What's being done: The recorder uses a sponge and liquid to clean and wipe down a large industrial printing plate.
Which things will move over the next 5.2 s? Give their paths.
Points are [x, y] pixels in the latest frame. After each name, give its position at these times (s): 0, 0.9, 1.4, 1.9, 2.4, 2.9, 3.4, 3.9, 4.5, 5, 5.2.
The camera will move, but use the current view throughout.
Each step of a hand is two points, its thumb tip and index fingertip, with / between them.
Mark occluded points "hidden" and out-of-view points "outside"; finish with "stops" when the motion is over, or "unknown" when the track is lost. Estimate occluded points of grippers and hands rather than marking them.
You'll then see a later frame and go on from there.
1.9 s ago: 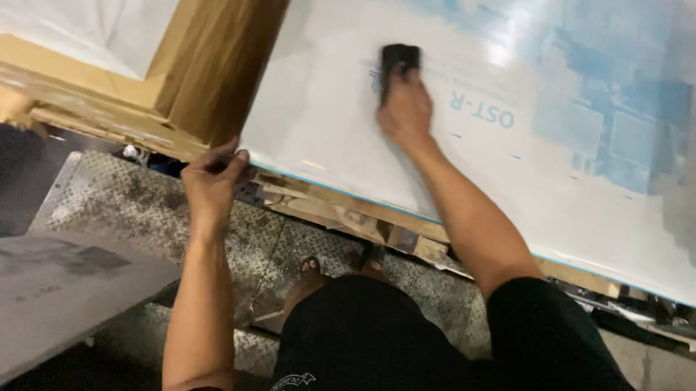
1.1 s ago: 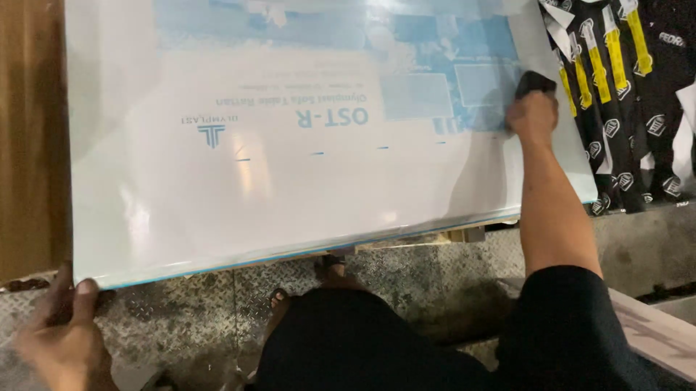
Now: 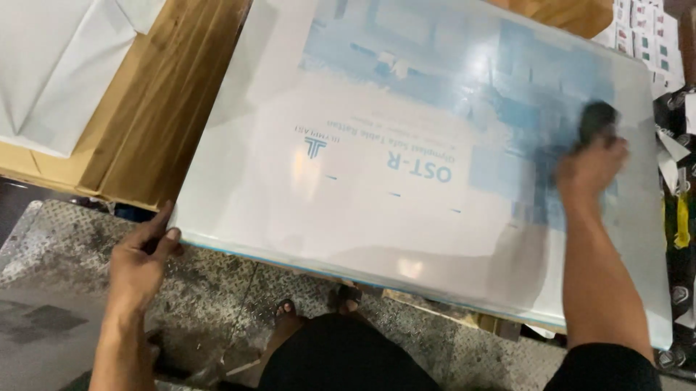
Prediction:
black sponge: [596, 125] [247, 128] [585, 104] [232, 51] [635, 118] outside [325, 174] [496, 188] [404, 189] [440, 249] [252, 212]
right hand: [578, 143]/[589, 140] [269, 130]/[266, 127] [565, 107]/[572, 112] [258, 74]/[250, 68] [598, 123]/[621, 121] [357, 23]/[358, 12] [357, 186]/[352, 181] [486, 208]/[492, 205] [405, 209]/[401, 199] [426, 263]/[440, 239] [253, 249]/[251, 208]

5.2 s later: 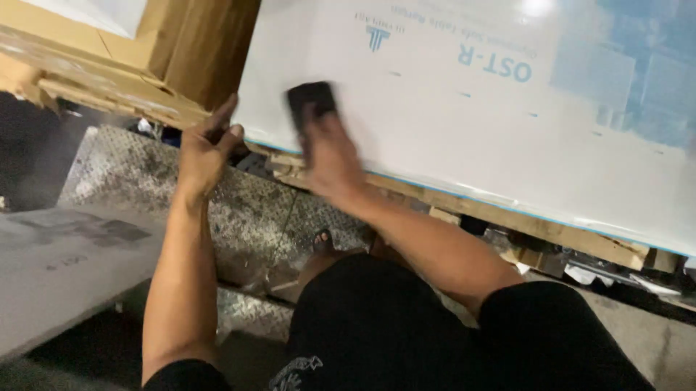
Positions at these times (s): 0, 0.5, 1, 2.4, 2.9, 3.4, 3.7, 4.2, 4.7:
black sponge: [312, 114] [472, 85] outside outside outside outside outside outside outside
left hand: [236, 133]/[231, 104] [226, 158]/[222, 127] [183, 132]/[183, 133] outside outside outside outside outside outside
right hand: [314, 154]/[311, 110] [475, 96]/[474, 83] outside [689, 46]/[694, 56] outside outside outside outside outside

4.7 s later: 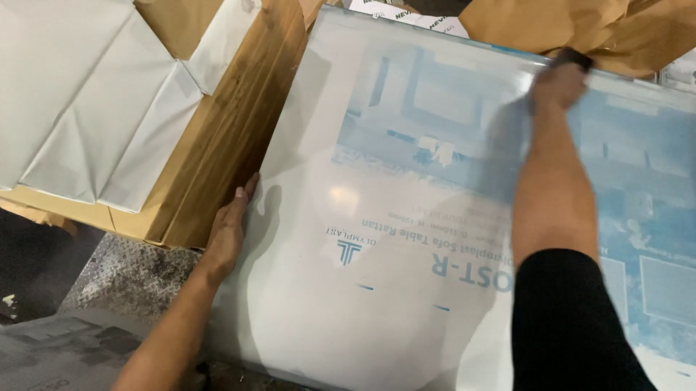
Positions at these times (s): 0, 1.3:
black sponge: [570, 64] [502, 52]
right hand: [541, 74]/[555, 76] [496, 75]/[498, 64]

